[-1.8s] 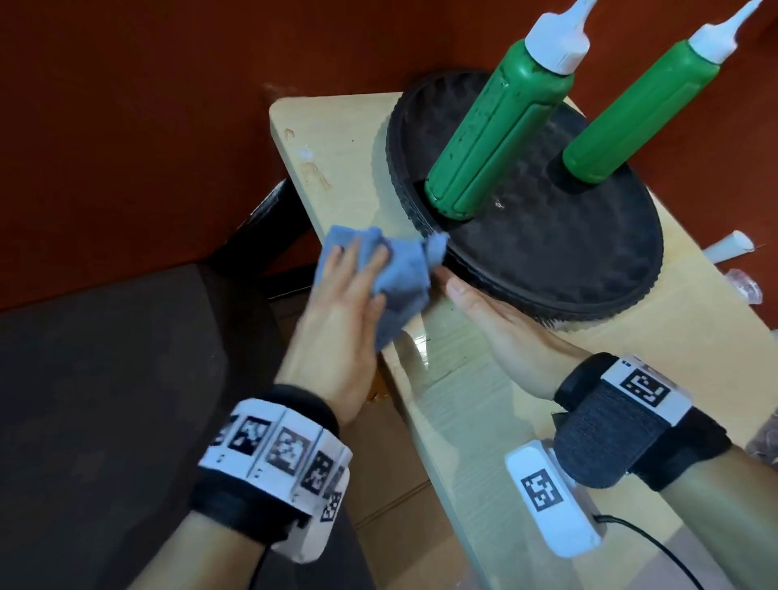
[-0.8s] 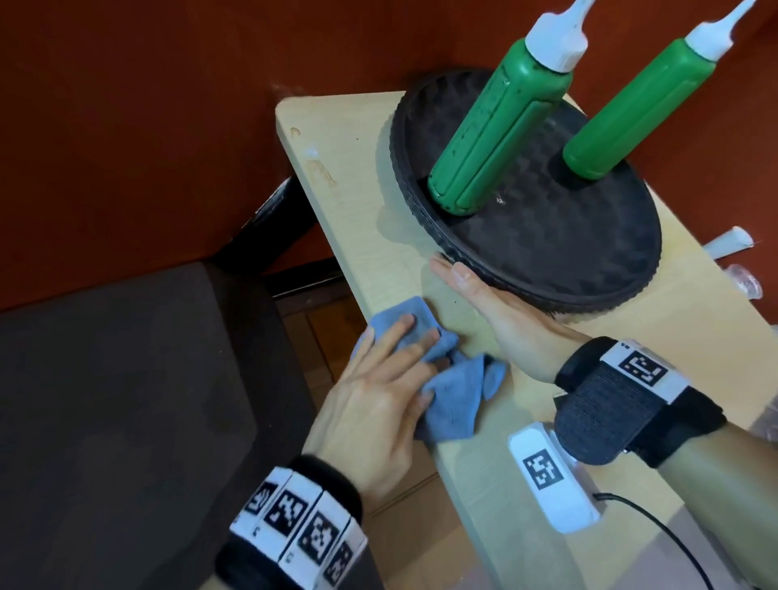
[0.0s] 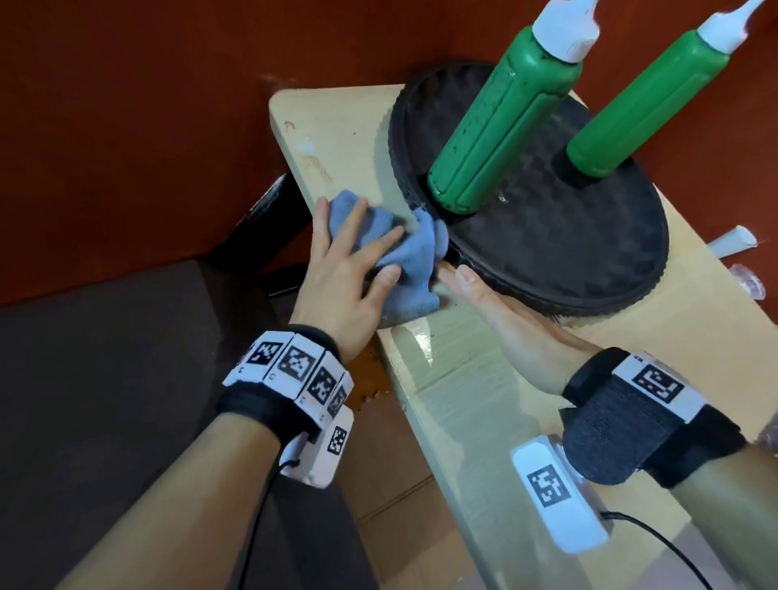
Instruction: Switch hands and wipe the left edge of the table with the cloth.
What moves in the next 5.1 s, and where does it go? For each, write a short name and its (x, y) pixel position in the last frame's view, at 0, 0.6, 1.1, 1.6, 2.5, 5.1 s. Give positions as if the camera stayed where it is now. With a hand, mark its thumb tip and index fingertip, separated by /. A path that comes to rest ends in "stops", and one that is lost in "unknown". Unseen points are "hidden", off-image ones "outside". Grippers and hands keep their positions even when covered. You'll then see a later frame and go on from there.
blue cloth: (395, 255) (372, 230) (346, 171) (350, 187) (339, 157) (336, 144)
left hand: (389, 257)/(397, 229) (380, 236)/(357, 181) (356, 173)/(321, 127) (351, 185)/(325, 138) (337, 153)/(317, 112) (323, 140)/(304, 99)
right hand: (467, 264)/(435, 257) (424, 301)/(418, 247) (421, 293)/(419, 253) (387, 284)/(391, 210) (376, 253)/(391, 228) unknown

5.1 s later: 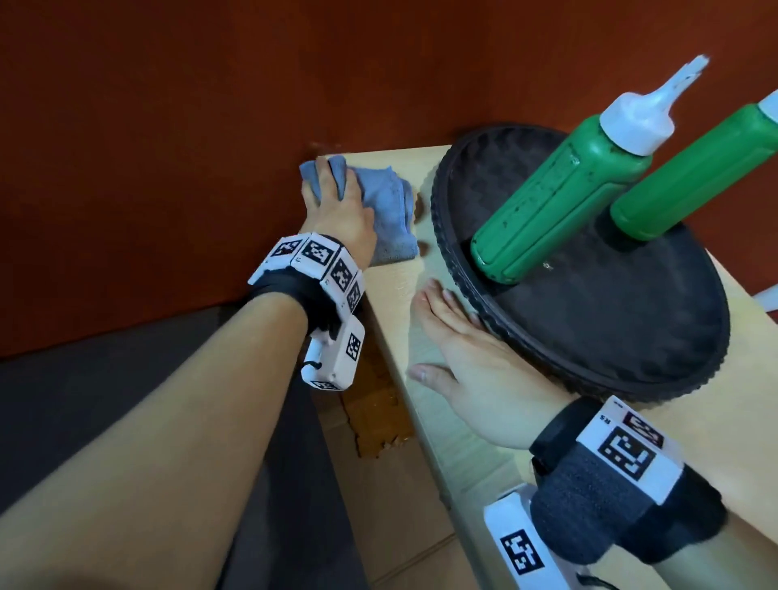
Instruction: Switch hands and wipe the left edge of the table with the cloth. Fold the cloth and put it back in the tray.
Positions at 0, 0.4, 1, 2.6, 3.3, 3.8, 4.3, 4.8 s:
blue cloth: (377, 209) (394, 276) (406, 331) (623, 397) (651, 354) (657, 340) (704, 337) (655, 358)
left hand: (365, 207)/(348, 166) (385, 289)/(367, 233) (382, 327)/(384, 276) (626, 335)/(626, 344) (617, 344)/(629, 320) (609, 320)/(627, 295) (621, 313)/(697, 319) (617, 345)/(617, 311)

